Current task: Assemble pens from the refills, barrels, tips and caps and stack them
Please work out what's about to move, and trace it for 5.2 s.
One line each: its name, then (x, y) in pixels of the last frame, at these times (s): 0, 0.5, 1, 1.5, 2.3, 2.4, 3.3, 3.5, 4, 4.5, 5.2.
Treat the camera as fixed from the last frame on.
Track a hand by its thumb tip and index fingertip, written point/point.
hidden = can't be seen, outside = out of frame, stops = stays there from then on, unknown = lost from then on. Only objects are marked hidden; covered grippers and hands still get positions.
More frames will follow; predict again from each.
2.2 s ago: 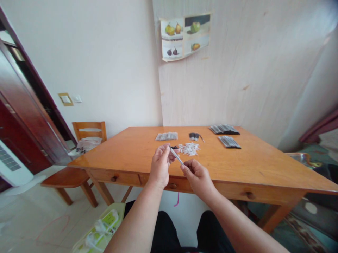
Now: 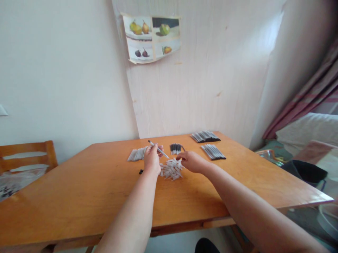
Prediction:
translucent pen with black tip: (158, 150) (158, 150) (160, 151) (161, 150) (165, 152) (166, 152) (167, 151) (167, 151) (168, 148) (175, 150) (177, 153)
small translucent pen cap: hidden hidden (180, 164) (175, 159) (176, 160) (177, 160) (178, 156) (178, 156) (178, 157) hidden hidden
left hand: (158, 144)/(158, 146) (158, 144)/(157, 146) (159, 144)/(159, 147) (159, 145)/(159, 147) (163, 145)/(162, 148) (164, 146)/(163, 149) (168, 147)/(167, 151) (168, 147)/(167, 151) (172, 147)/(170, 147) (178, 153)/(178, 150) (175, 156)/(178, 153)
right hand: (184, 162)/(177, 161) (184, 168)/(177, 165) (183, 165)/(181, 165) (178, 163)/(176, 163) (176, 162)/(175, 163) (176, 162)/(175, 163) (178, 159)/(178, 160) (178, 158)/(178, 160) (176, 158)/(176, 159) (189, 145)/(188, 148) (187, 153)/(189, 158)

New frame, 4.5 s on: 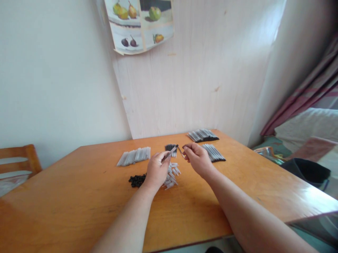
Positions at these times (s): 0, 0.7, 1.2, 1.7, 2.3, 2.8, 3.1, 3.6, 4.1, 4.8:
translucent pen with black tip: (169, 155) (172, 158) (175, 154) (201, 134) (221, 149) (221, 151) stops
left hand: (172, 158)/(172, 154) (169, 161)/(173, 157) (168, 159)/(167, 149) (162, 155)/(160, 149) (161, 154)/(159, 149) (161, 154)/(159, 149) (160, 154)/(158, 149) (159, 153)/(158, 149) (159, 153)/(157, 149) (140, 149)/(141, 147)
right hand: (185, 148)/(183, 151) (182, 158)/(184, 163) (186, 157)/(188, 162) (211, 141)/(213, 146) (228, 154)/(229, 157) (229, 156)/(228, 158) (227, 156)/(226, 158) (226, 156)/(223, 156) (226, 155)/(224, 156) (224, 146)/(222, 145)

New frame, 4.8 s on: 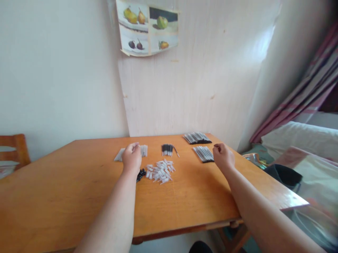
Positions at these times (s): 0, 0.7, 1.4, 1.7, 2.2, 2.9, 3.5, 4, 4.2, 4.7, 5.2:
left hand: (139, 146)/(139, 144) (131, 146)/(130, 146) (113, 145)/(112, 144) (103, 145)/(102, 145) (135, 153)/(130, 153) (138, 154)/(135, 155) (138, 154)/(135, 157) (135, 147)/(133, 147) (133, 142)/(132, 141) stops
right hand: (216, 148)/(214, 147) (185, 146)/(184, 147) (183, 153)/(184, 154) (183, 154)/(183, 155) (182, 154)/(182, 156) (182, 154)/(182, 156) (182, 154)/(182, 156) (182, 154)/(182, 156) (182, 155)/(182, 157) stops

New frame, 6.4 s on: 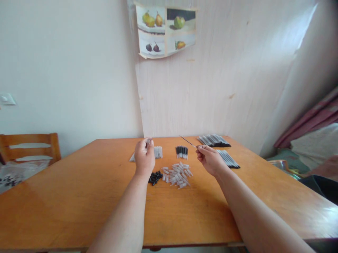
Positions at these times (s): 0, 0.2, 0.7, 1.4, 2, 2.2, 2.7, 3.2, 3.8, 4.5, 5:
translucent pen barrel: (149, 141) (155, 143) (160, 149) (161, 151) (165, 156) (166, 158) (167, 159) (169, 159) (163, 151) (149, 146) (148, 146)
black ink refill: (189, 142) (186, 141) (181, 148) (180, 151) (178, 155) (180, 155) (180, 155) (179, 156) (165, 149) hidden hidden
left hand: (151, 142)/(151, 140) (157, 145)/(158, 141) (163, 150)/(165, 147) (165, 153)/(168, 151) (166, 157)/(170, 156) (169, 159)/(172, 158) (171, 160)/(175, 159) (174, 160)/(178, 160) (167, 152)/(168, 148) (155, 145)/(156, 143) (153, 144)/(154, 147)
right hand: (197, 148)/(199, 150) (198, 148)/(198, 149) (196, 151)/(198, 153) (194, 152)/(195, 155) (195, 151)/(196, 154) (197, 150)/(198, 152) (197, 149)/(199, 152) (194, 149)/(190, 151) (187, 166)/(188, 167) (182, 168)/(181, 169) (169, 174)/(167, 174)

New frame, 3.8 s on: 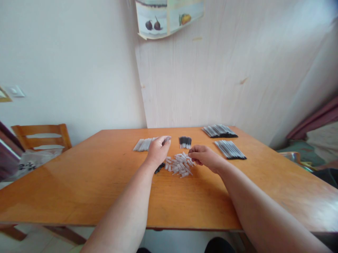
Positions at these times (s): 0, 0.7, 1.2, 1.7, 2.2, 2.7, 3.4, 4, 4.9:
translucent pen barrel: (165, 141) (151, 135) (150, 136) (151, 137) (155, 136) (169, 142) (176, 146) stops
small black pen tip: hidden hidden hidden (165, 163) (174, 153) (185, 141) (182, 144) stops
left hand: (169, 142)/(171, 138) (157, 135)/(158, 133) (155, 134)/(157, 137) (155, 135)/(157, 137) (159, 134)/(162, 134) (174, 142)/(177, 139) (179, 147)/(184, 145) (179, 148)/(183, 147) (179, 149)/(183, 152)
right hand: (189, 156)/(191, 157) (185, 158)/(184, 159) (171, 163)/(170, 164) (167, 163)/(166, 164) (173, 154)/(174, 154) (186, 144)/(186, 143) (185, 147)/(183, 145) stops

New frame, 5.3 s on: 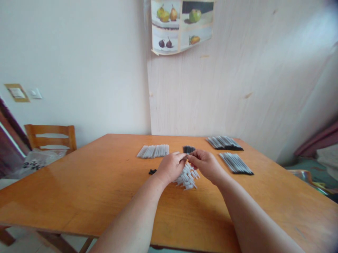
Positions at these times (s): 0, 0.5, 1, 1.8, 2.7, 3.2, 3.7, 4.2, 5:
translucent pen barrel: (183, 158) (183, 154) (179, 153) (175, 154) (175, 155) (175, 153) (176, 152) stops
small black pen tip: (187, 155) (187, 150) (176, 142) (172, 144) (171, 145) (169, 144) stops
left hand: (186, 160)/(189, 161) (187, 154)/(190, 155) (177, 144)/(179, 145) (173, 144)/(172, 147) (174, 144)/(172, 147) (170, 144)/(169, 145) stops
right hand: (189, 157)/(191, 161) (191, 151)/(190, 161) (180, 162)/(182, 165) (179, 163)/(181, 169) (179, 163)/(180, 167) (180, 161)/(182, 167) (181, 159)/(183, 166) (181, 158)/(184, 163) (186, 158)/(184, 164)

